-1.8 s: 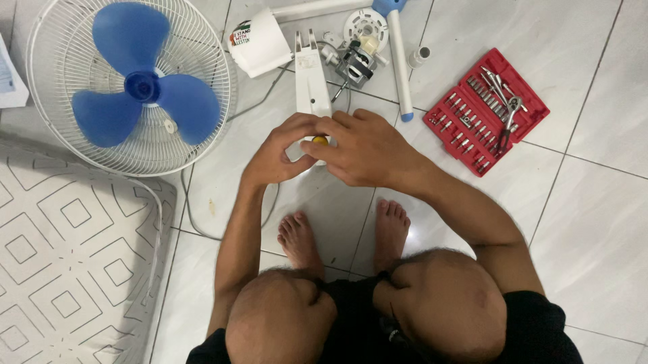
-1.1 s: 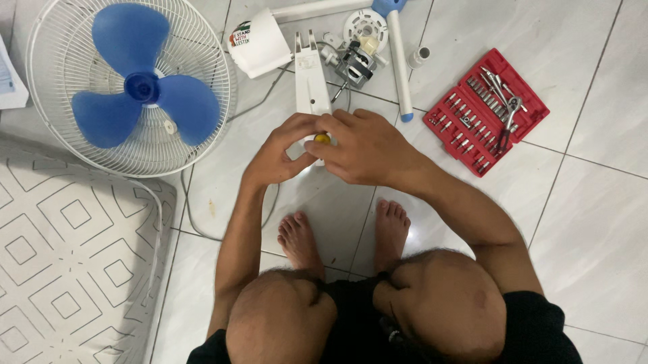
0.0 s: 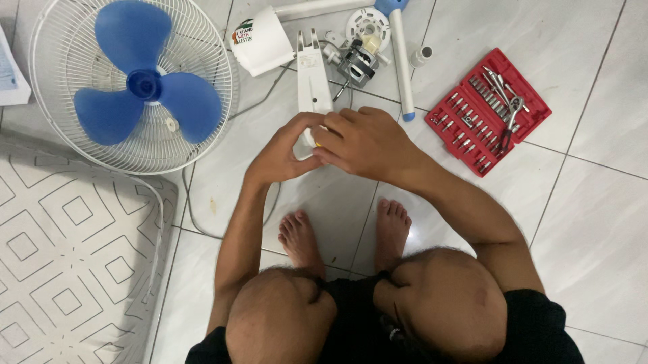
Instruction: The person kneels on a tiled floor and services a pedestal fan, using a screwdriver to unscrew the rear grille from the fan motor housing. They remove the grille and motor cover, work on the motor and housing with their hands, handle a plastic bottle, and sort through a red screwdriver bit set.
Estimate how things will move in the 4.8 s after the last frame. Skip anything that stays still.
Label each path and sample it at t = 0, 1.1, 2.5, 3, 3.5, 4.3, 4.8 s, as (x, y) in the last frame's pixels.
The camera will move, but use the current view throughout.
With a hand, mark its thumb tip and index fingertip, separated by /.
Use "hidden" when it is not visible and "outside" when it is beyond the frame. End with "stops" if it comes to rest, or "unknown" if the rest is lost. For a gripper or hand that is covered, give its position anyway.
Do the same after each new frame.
yellow and green screwdriver: (320, 144) (324, 140) (324, 143) (332, 136) (334, 135) (415, 96) (391, 121)
left hand: (321, 158)/(323, 123) (325, 155)/(327, 125) (324, 156)/(328, 125) (318, 153)/(326, 132) (324, 156)/(330, 126) (335, 113)/(286, 84) (333, 114)/(289, 89)
right hand: (319, 156)/(318, 131) (321, 152)/(315, 124) (320, 155)/(318, 124) (325, 153)/(316, 135) (325, 155)/(318, 131) (417, 116)/(425, 119) (360, 146)/(375, 129)

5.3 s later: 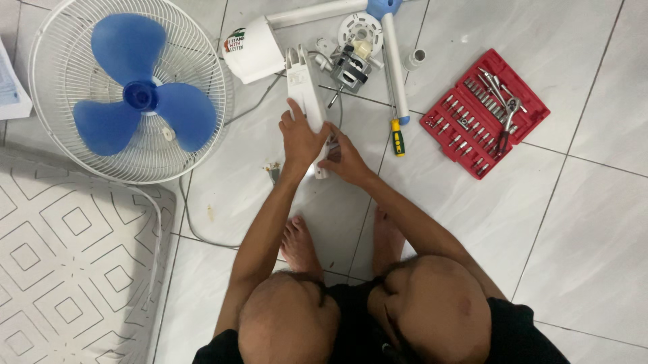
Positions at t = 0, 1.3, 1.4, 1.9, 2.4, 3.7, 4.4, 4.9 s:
white oblong plastic housing cover: (309, 109) (324, 104) (330, 102) (335, 97) (343, 98) (342, 100) (341, 104) (335, 104)
left hand: (328, 125)/(287, 99) (345, 127)/(301, 95) (347, 125)/(312, 95) (312, 104)/(337, 82) (313, 109)/(343, 96) (336, 118)/(329, 101) (336, 124)/(330, 106) (327, 119)/(324, 105)
right hand: (317, 164)/(329, 120) (353, 134)/(335, 135) (364, 133)/(341, 129) (334, 154)/(335, 127) (340, 149)/(339, 142) (363, 146)/(356, 137) (363, 145)/(356, 137) (358, 146)/(351, 142)

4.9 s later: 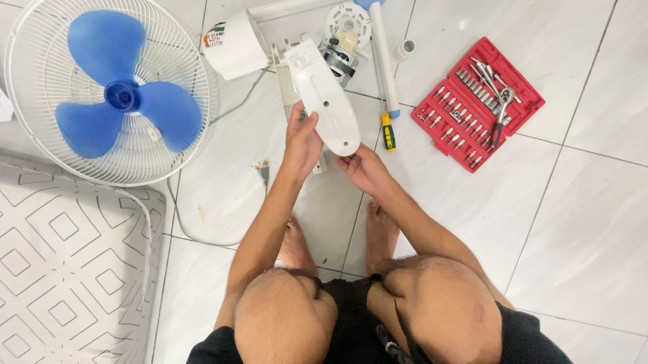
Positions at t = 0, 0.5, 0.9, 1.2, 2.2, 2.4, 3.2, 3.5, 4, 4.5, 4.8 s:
white oblong plastic housing cover: (324, 98) (323, 98) (324, 100) (344, 115) (368, 149) (361, 142) (349, 150) (353, 146) stops
red socket and bit set case: (478, 103) (478, 103) (478, 103) (478, 103) (478, 103) (478, 103) (478, 103) (478, 103) (469, 103) (465, 88) (467, 86)
left hand: (316, 115)/(312, 101) (313, 113)/(311, 96) (315, 116)/(314, 101) (339, 136)/(334, 122) (355, 165)/(360, 161) (345, 156)/(343, 148) (348, 153)/(339, 136) (350, 160)/(340, 131) (394, 153)/(393, 145) (424, 121)/(426, 95) (419, 130)/(427, 104)
right hand: (350, 141)/(343, 137) (348, 140)/(340, 135) (347, 137)/(337, 134) (359, 127)/(342, 124) (359, 134)/(347, 127) (381, 138)/(372, 144) (441, 173)/(444, 175) (476, 157)/(472, 159) (467, 153)/(468, 163) (430, 142)/(432, 143) (428, 129)/(425, 122)

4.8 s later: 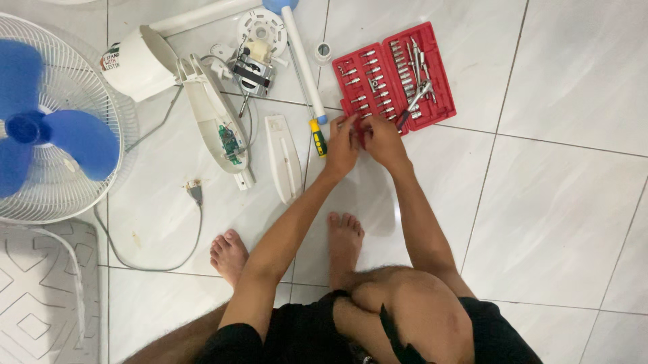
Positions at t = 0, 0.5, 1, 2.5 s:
left hand: (356, 130)/(360, 104) (356, 131)/(362, 112) (358, 135)/(365, 116) (269, 169)/(271, 147)
right hand: (366, 128)/(362, 122) (376, 128)/(368, 118) (367, 135)/(364, 125) (299, 160)/(307, 139)

